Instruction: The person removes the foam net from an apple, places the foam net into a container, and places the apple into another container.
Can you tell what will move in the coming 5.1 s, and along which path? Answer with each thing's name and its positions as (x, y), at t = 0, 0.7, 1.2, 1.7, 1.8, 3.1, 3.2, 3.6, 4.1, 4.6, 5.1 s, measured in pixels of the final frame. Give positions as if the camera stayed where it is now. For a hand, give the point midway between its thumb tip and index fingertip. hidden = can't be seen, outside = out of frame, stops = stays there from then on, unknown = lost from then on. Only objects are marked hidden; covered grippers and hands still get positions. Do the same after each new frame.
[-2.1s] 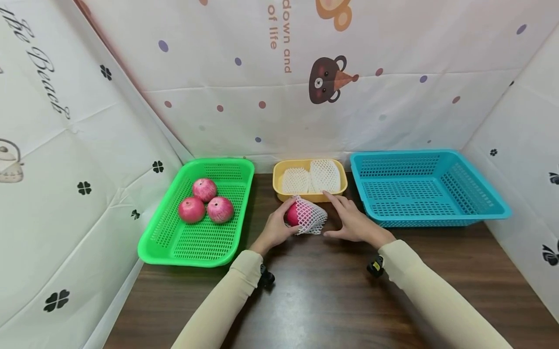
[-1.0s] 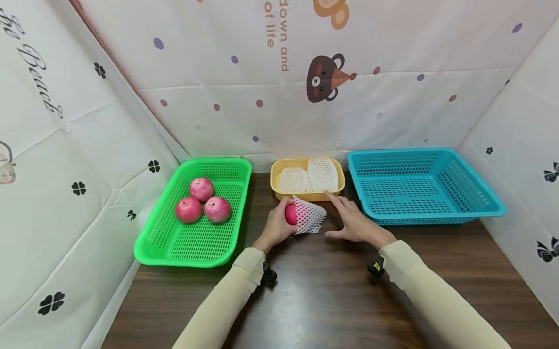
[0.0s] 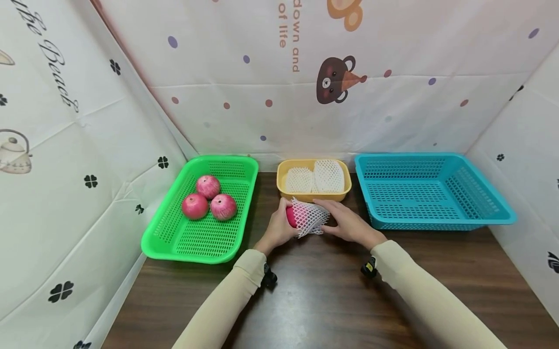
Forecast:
red apple: (297, 216) (295, 217) (291, 217) (286, 218) (284, 217) (275, 220) stops
white foam net: (310, 217) (305, 219) (303, 217) (302, 216) (301, 214) (301, 206) (301, 204) (301, 199) (296, 185) (294, 170) (297, 168)
left hand: (299, 219) (296, 219) (294, 220) (292, 219) (289, 219) (279, 218) stops
right hand: (319, 216) (316, 217) (316, 212) (319, 211) (319, 210) (308, 197) (307, 194) (308, 193) (307, 183) (306, 171) (306, 167)

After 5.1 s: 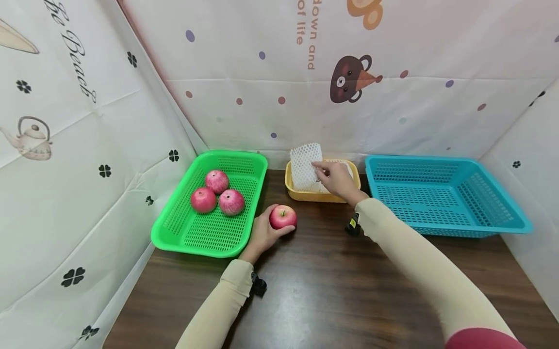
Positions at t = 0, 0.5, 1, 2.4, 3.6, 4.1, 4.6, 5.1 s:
right hand: (316, 166) (313, 169) (313, 170) (303, 177) (302, 187) (302, 188) (305, 193) (305, 194)

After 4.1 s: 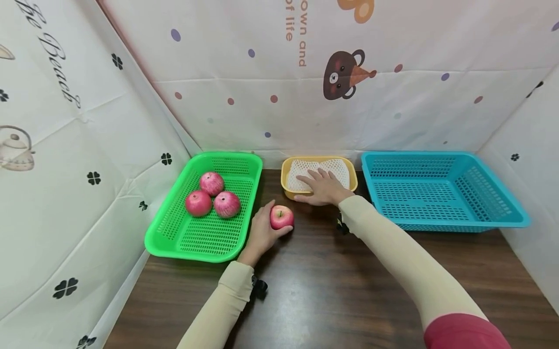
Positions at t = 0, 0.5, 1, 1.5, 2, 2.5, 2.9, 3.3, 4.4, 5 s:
red apple: (280, 218) (282, 218) (282, 219) (282, 215) (279, 209) (271, 199) (264, 188) (253, 180) (233, 171) (234, 171)
left hand: (284, 215) (287, 222) (288, 219) (289, 215) (285, 209) (276, 199) (269, 187) (258, 177) (236, 169) (236, 170)

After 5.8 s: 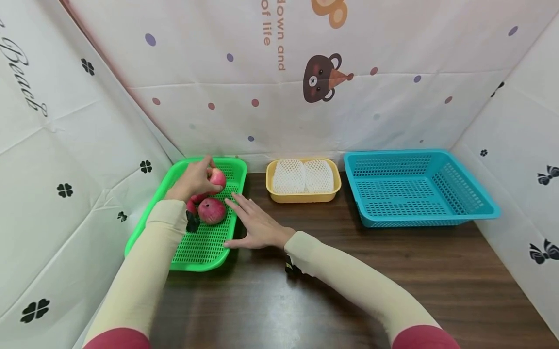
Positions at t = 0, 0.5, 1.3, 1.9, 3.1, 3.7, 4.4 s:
red apple: (215, 180) (215, 182) (219, 190) (219, 193) stops
left hand: (217, 179) (218, 182) (221, 189) (222, 192) (217, 176) (220, 176) (218, 171)
right hand: (225, 223) (227, 226) (229, 229) (229, 229) (231, 216) (245, 200) (274, 182)

